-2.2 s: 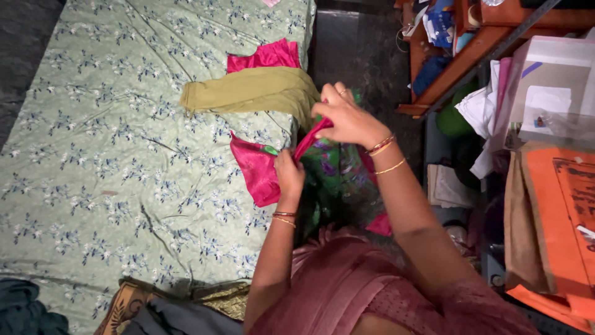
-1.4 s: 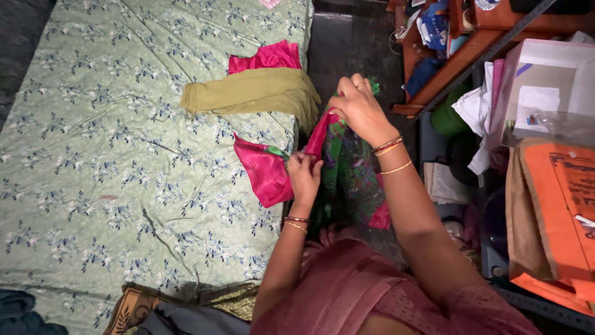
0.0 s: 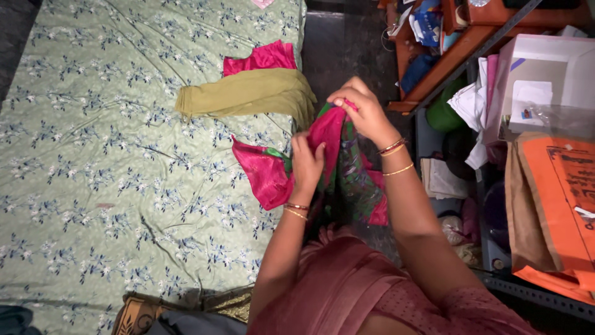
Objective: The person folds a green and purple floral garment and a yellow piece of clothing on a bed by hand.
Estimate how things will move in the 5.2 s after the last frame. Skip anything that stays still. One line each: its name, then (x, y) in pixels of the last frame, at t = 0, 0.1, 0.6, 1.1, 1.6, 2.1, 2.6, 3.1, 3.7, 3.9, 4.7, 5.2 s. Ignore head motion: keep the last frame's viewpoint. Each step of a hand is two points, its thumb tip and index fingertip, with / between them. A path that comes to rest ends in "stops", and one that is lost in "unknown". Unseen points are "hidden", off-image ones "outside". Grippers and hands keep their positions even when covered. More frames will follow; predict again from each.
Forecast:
green floral garment with pink border: (339, 167) (340, 167) (335, 167) (337, 162) (333, 162) (320, 156) (335, 168) (330, 170) (329, 173) (325, 173) (326, 177) (328, 169)
left hand: (323, 142)/(308, 133) (323, 139)/(308, 132) (313, 159)/(316, 146) (332, 165)/(318, 160) (287, 163)/(286, 159) (250, 112)/(248, 110) (286, 155)/(288, 149) (273, 146)/(275, 144) (285, 130)/(286, 133) (290, 123)/(290, 124) (314, 129)/(314, 129) (298, 154)/(298, 143)
right hand: (335, 103)/(332, 99) (330, 106)/(326, 103) (320, 101)/(316, 95) (321, 94)/(318, 89) (363, 77)/(359, 72) (355, 107)/(359, 89) (384, 112)/(384, 104) (380, 111)/(382, 108) (355, 110)/(361, 107) (333, 132)/(338, 123) (319, 137)/(320, 125) (322, 123)/(330, 119)

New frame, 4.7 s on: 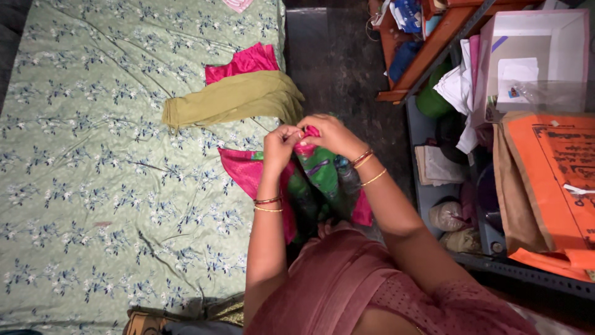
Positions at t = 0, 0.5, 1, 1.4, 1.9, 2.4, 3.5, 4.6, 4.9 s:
green floral garment with pink border: (316, 179) (318, 171) (331, 163) (330, 167) (328, 156) (332, 168) (320, 187) (328, 160) (331, 157)
left hand: (301, 133)/(301, 132) (288, 159)/(287, 148) (302, 168)/(298, 165) (267, 168)/(270, 166) (254, 125)/(253, 123) (272, 145)/(271, 143) (290, 145)/(289, 144) (282, 170)/(277, 165) (288, 175)/(283, 171)
right hand: (305, 140)/(304, 128) (306, 126)/(313, 122) (324, 104)/(329, 99) (357, 93)/(362, 88) (385, 74)/(384, 77) (386, 73)/(386, 77) (299, 151)/(300, 139) (341, 70)/(348, 72) (346, 63)/(352, 66)

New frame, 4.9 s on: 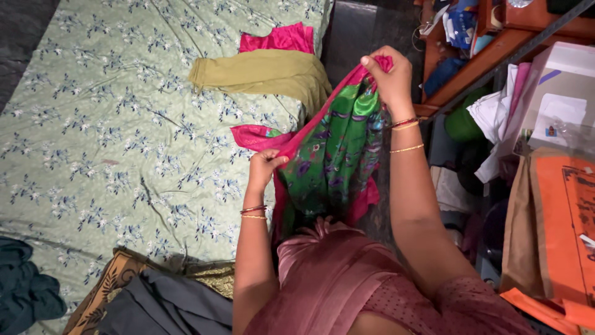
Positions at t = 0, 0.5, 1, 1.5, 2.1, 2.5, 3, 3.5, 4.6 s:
green floral garment with pink border: (330, 151) (334, 149) (333, 153) (333, 155) (310, 151) (307, 158) (311, 163) (313, 168) (299, 154)
left hand: (287, 160)/(282, 155) (287, 162)/(287, 159) (287, 163)/(286, 162) (286, 165)/(286, 161) (233, 105)/(232, 106) (248, 103)/(247, 104) (279, 113)/(279, 111) (285, 122)/(286, 115) (220, 116)/(218, 114)
right hand: (364, 59)/(370, 62) (362, 59)/(368, 63) (360, 65)/(366, 68) (364, 67)/(368, 70) (374, 64)/(365, 74) (312, 110)/(316, 105) (309, 92)/(311, 96) (293, 110)/(299, 104) (336, 87)/(341, 82)

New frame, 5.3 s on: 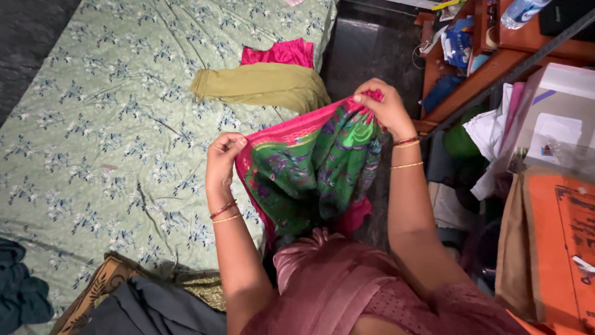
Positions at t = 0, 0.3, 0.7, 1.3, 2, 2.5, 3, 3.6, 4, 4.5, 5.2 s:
green floral garment with pink border: (309, 166) (315, 173) (309, 177) (318, 177) (328, 176) (327, 172) (320, 177) (315, 176) (322, 184) (325, 184) (331, 178)
left hand: (244, 142)/(243, 140) (274, 149)/(275, 147) (257, 128)/(257, 129) (303, 142)/(302, 142) (300, 177)/(300, 175) (290, 163)/(288, 161) (261, 148)/(262, 147) (271, 132)/(272, 133) (297, 138)/(296, 137) (304, 134)/(303, 133) (301, 156)/(289, 142)
right hand: (356, 99)/(358, 99) (362, 105)/(358, 108) (316, 136)/(321, 132) (319, 123)/(317, 126) (354, 102)/(353, 110) (365, 90)/(362, 100) (346, 107)/(350, 110) (331, 123)/(334, 125) (341, 127)/(340, 135) (310, 139)/(311, 128) (316, 120)/(324, 118)

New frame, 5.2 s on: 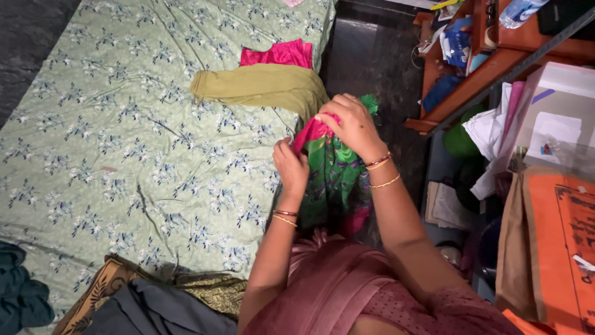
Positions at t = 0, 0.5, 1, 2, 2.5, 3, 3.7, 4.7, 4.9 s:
green floral garment with pink border: (333, 175) (334, 172) (321, 172) (318, 173) (310, 181) (289, 177) (287, 179) (273, 175) (272, 172)
left hand: (302, 153)/(290, 139) (293, 157)/(289, 149) (247, 133)/(249, 132) (255, 128)/(256, 129) (262, 125)/(261, 126) (253, 129)/(250, 129) (283, 137)/(280, 139) (237, 148)/(236, 147) (236, 147)/(237, 148)
right hand: (318, 117)/(326, 115) (327, 110)/(334, 109) (350, 113)/(357, 110) (358, 124)/(361, 124) (336, 133)/(336, 139) (297, 133)/(301, 131) (301, 122)/(300, 128) (311, 100)/(309, 109) (312, 97)/(309, 108)

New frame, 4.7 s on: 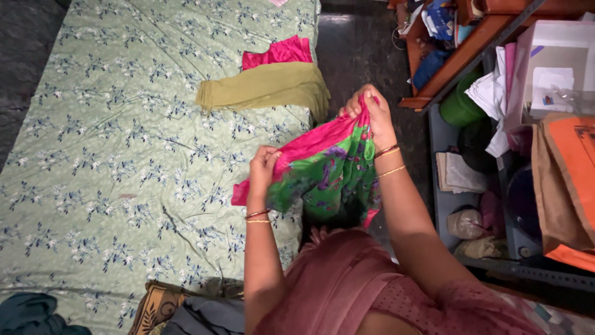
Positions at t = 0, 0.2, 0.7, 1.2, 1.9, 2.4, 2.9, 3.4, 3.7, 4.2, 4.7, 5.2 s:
left hand: (279, 153)/(277, 153) (278, 153)/(279, 153) (260, 130)/(260, 130) (274, 129)/(272, 124) (285, 135)/(285, 135) (320, 135)/(317, 137) (303, 143)/(301, 135) (284, 135)/(285, 133) (289, 136)/(290, 133) (317, 143)/(314, 144) (325, 137)/(317, 140) (284, 126)/(280, 124)
right hand: (368, 90)/(365, 100) (369, 88)/(364, 99) (325, 131)/(332, 130) (323, 133)/(327, 129) (332, 129)/(332, 130) (354, 120)/(352, 128) (322, 134)/(330, 133) (322, 136)/(321, 129) (332, 126)/(333, 126) (351, 119)/(350, 124) (360, 120)/(358, 128) (339, 124)/(344, 127)

